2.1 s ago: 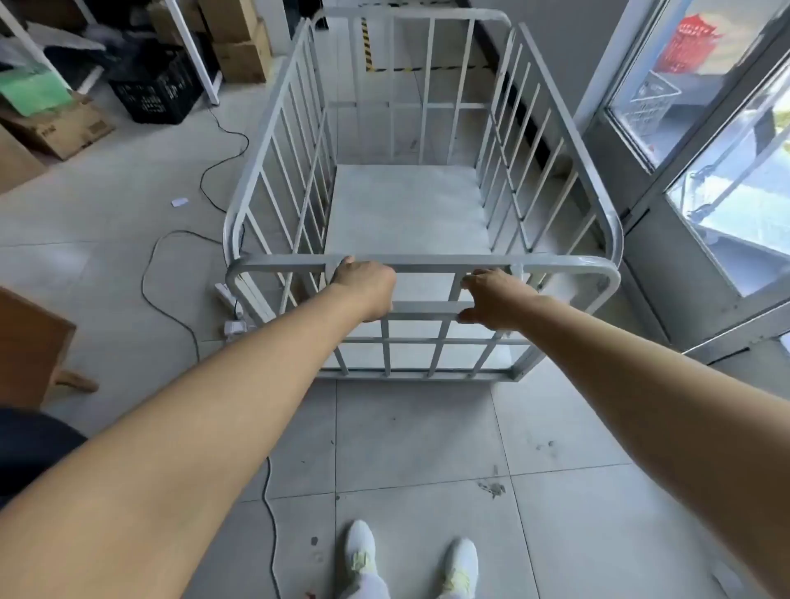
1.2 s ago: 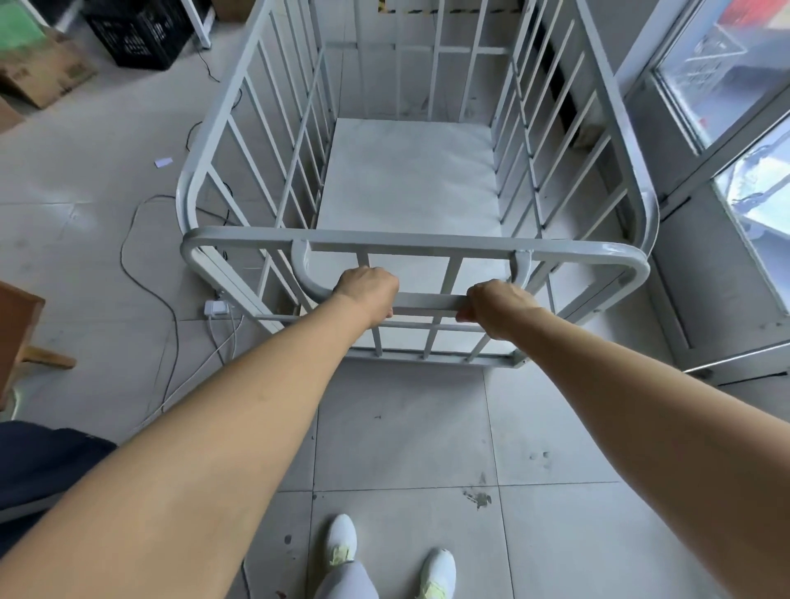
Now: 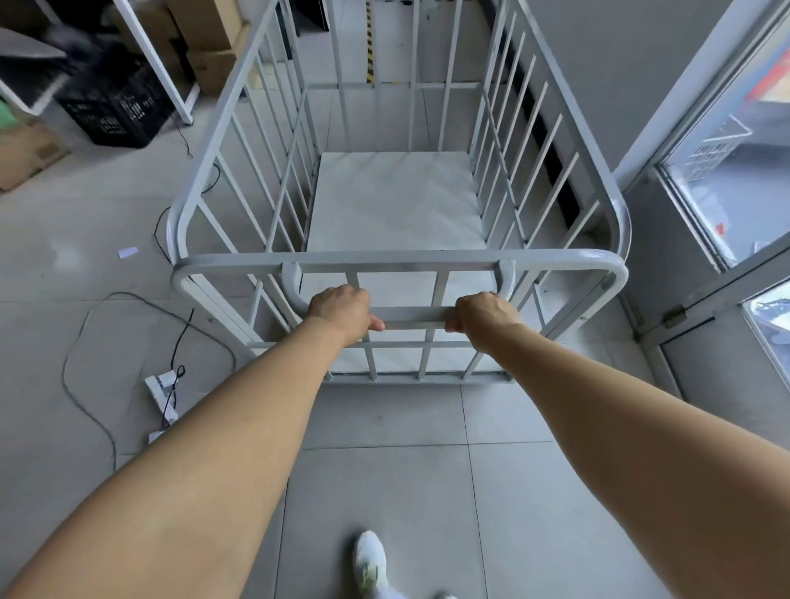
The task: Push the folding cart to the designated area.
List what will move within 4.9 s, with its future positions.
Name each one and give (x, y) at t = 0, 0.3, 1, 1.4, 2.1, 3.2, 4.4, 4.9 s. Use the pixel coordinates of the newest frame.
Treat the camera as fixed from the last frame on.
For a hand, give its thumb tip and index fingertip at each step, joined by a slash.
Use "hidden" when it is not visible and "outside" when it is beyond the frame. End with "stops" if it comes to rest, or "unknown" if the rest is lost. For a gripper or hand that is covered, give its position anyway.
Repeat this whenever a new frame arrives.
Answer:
gray metal folding cage cart: (397, 220) (391, 159) (370, 63) (353, 22) outside outside outside outside
left hand: (380, 317)/(357, 318) (367, 245)/(354, 249) (352, 144)/(343, 147) (341, 104)/(326, 102) (301, 45)/(300, 50) outside outside outside
right hand: (454, 317)/(456, 315) (434, 251)/(441, 251) (404, 144)/(415, 147) (383, 101)/(395, 105) (343, 48)/(356, 52) outside/(351, 3) outside outside

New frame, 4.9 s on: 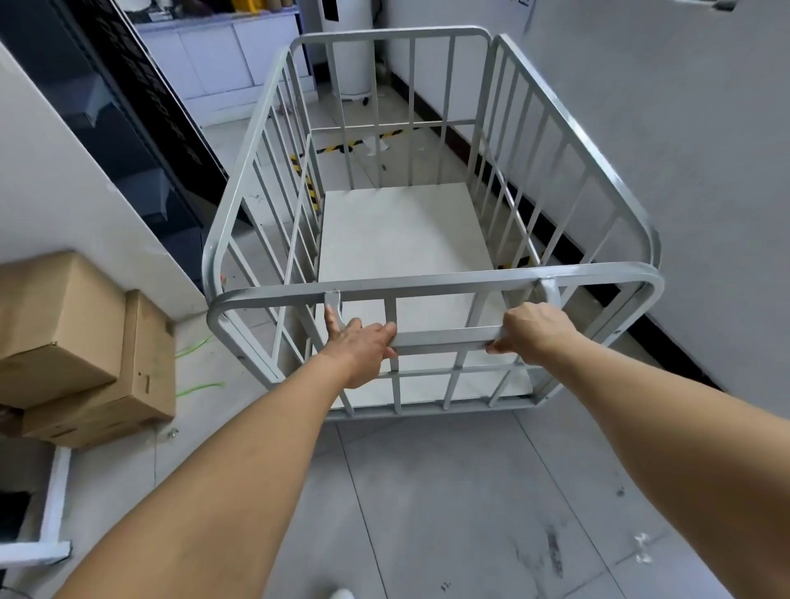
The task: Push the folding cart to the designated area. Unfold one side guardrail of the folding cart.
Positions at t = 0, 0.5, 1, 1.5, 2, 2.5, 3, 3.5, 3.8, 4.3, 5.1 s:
gray metal folding cage cart: (407, 245) (387, 187) (430, 146) (439, 115) (427, 94) (393, 75) (391, 72) (452, 53) (476, 51) (481, 48) (484, 62)
left hand: (371, 338)/(380, 346) (378, 267)/(371, 271) (406, 217)/(398, 220) (419, 183)/(410, 187) (390, 155)/(386, 152) (363, 124)/(358, 127) (363, 120)/(355, 123) (464, 75)/(455, 79) (502, 68)/(493, 71) (508, 72)/(496, 76) (509, 88)/(495, 93)
right hand: (484, 343)/(515, 340) (461, 269)/(480, 271) (484, 210)/(492, 213) (487, 172)/(493, 175) (455, 139)/(461, 144) (423, 114)/(429, 118) (415, 113)/(425, 118) (508, 78)/(508, 82) (535, 70)/(536, 74) (534, 75)/(527, 75) (518, 90)/(513, 89)

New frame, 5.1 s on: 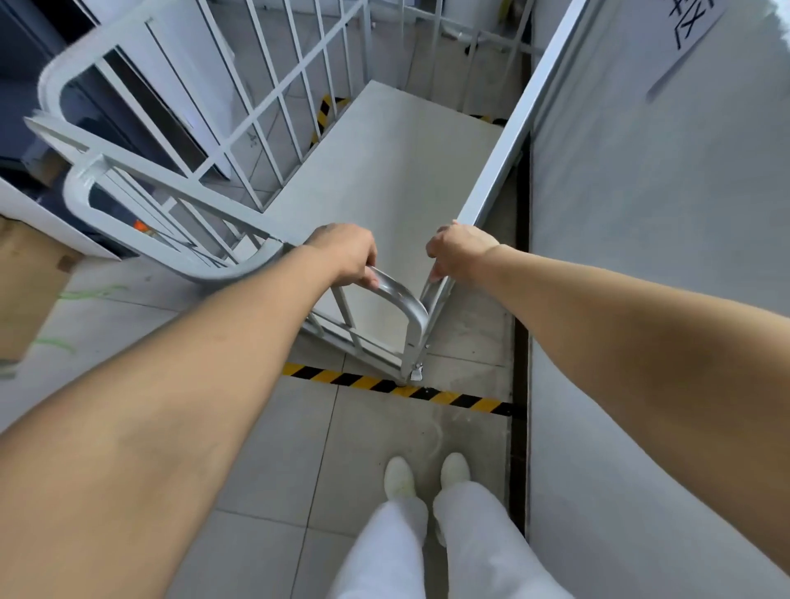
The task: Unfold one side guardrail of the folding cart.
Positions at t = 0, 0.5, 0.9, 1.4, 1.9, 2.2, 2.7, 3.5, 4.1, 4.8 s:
gray metal folding cage cart: (383, 198) (380, 199) (377, 199) (381, 199) (386, 199) (384, 201) (384, 198) (399, 193) (388, 186) (370, 195)
left hand: (382, 283)/(370, 267) (386, 284)/(372, 267) (384, 283)/(371, 270) (386, 283)/(372, 269) (384, 282)/(371, 268) (383, 285)/(370, 271) (384, 285)/(370, 271) (386, 274)/(376, 261) (381, 274)/(363, 271) (75, 187)/(82, 164)
right hand: (430, 276)/(439, 259) (439, 276)/(435, 251) (439, 275)/(438, 255) (439, 272)/(439, 254) (439, 274)/(441, 256) (438, 276)/(440, 259) (437, 276)/(441, 258) (440, 264)/(444, 252) (440, 259)/(439, 250) (143, 193)/(160, 180)

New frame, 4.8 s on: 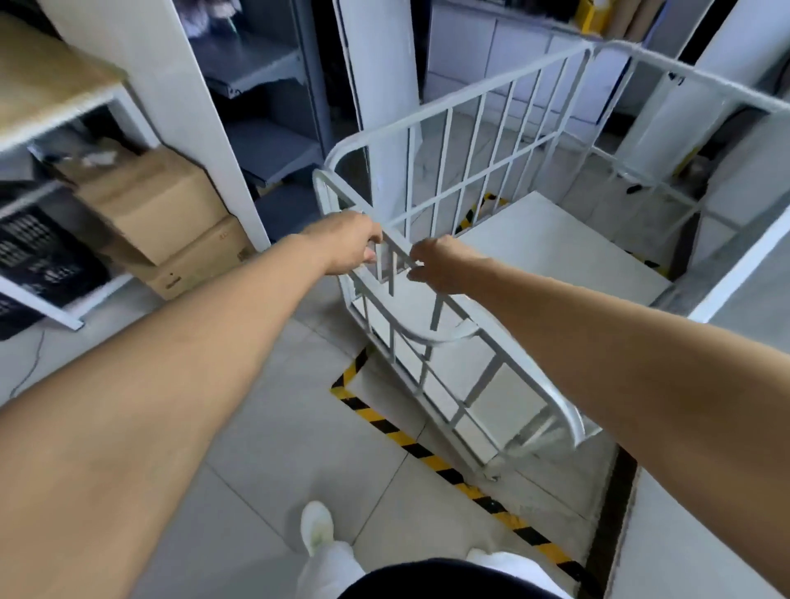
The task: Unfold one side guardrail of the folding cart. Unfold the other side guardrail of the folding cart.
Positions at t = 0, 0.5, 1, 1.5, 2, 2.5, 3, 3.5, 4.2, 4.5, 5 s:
gray metal folding cage cart: (518, 290) (518, 290) (518, 290) (518, 290) (518, 290) (518, 290) (518, 290) (518, 290) (518, 290) (498, 101) (489, 110)
left hand: (374, 257)/(378, 240) (263, 162)/(276, 153) (268, 74)/(285, 69) (324, 65)/(341, 68) (402, 72)/(419, 79) (464, 81)/(476, 93) (484, 91)/(495, 103) (511, 90)/(518, 105) (424, 98)/(427, 116) (417, 105)/(420, 118) (421, 114)/(421, 123)
right hand: (408, 272)/(415, 263) (297, 168)/(319, 167) (301, 96)/(319, 104) (338, 92)/(348, 102) (396, 96)/(403, 110) (444, 96)/(453, 115) (464, 103)/(471, 124) (491, 102)/(490, 123) (404, 104)/(399, 123) (397, 112)/(392, 121) (392, 119)/(394, 126)

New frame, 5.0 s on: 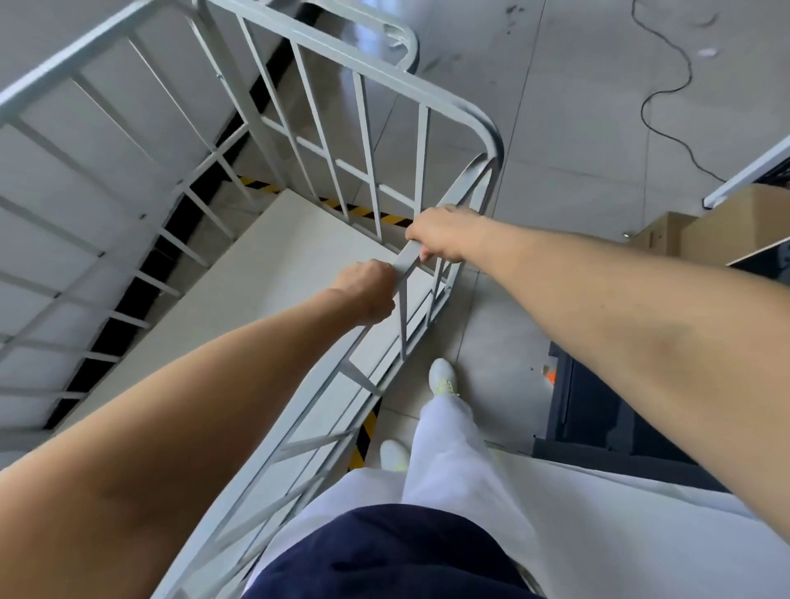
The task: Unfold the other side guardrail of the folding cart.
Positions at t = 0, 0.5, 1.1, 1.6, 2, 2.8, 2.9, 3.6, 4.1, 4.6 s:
gray metal folding cage cart: (247, 327) (263, 323) (264, 320) (262, 319) (262, 319) (263, 318) (263, 317) (261, 320) (260, 322) (254, 331)
left hand: (385, 290)/(383, 284) (398, 268)/(390, 260) (403, 267)/(391, 253) (405, 267)/(392, 252) (403, 265)/(392, 249) (406, 270)/(390, 252) (406, 272)/(388, 253) (401, 271)/(387, 256) (385, 287)/(377, 276) (383, 293)/(367, 284)
right hand: (430, 242)/(425, 246) (436, 226)/(431, 229) (436, 224)/(431, 229) (433, 225)/(433, 225) (430, 220)/(430, 225) (429, 225)/(432, 227) (430, 224)/(434, 226) (433, 210)/(435, 220) (418, 239)/(421, 239) (409, 248)/(421, 236)

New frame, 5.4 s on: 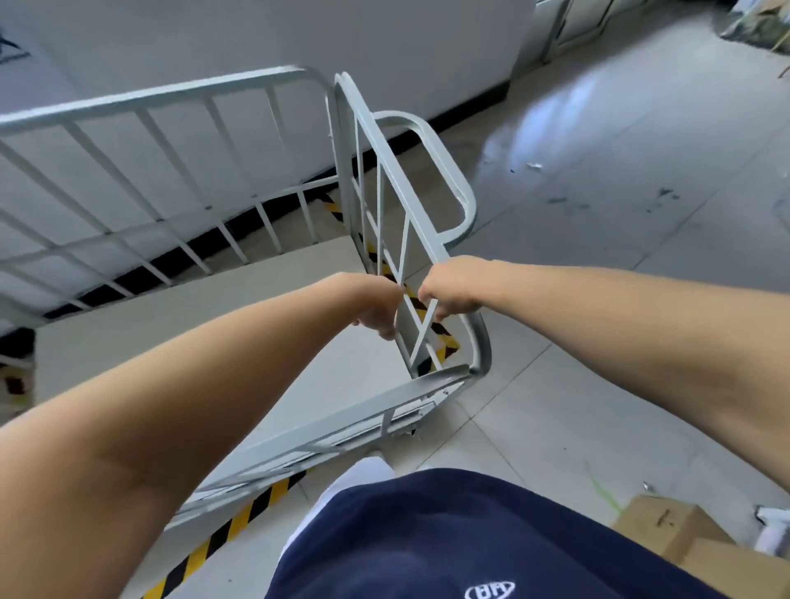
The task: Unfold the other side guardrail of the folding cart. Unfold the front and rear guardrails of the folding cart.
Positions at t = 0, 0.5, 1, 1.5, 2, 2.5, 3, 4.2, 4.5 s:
gray metal folding cage cart: (228, 352) (228, 352) (228, 352) (377, 340) (371, 354) (381, 364) (378, 363) (402, 335) (394, 325)
left hand: (394, 333)/(375, 315) (405, 284)/(386, 278) (459, 352)/(433, 360) (448, 376)/(437, 377) (439, 386)/(434, 374) (444, 389)/(442, 381) (444, 389)/(445, 387) (451, 372)/(454, 371) (461, 368)/(447, 364)
right hand: (433, 315)/(424, 300) (436, 272)/(435, 265) (479, 316)/(469, 296) (476, 345)/(468, 328) (468, 354)/(455, 338) (466, 354)/(459, 337) (466, 356)/(460, 338) (471, 344)/(463, 324) (472, 344)/(464, 323)

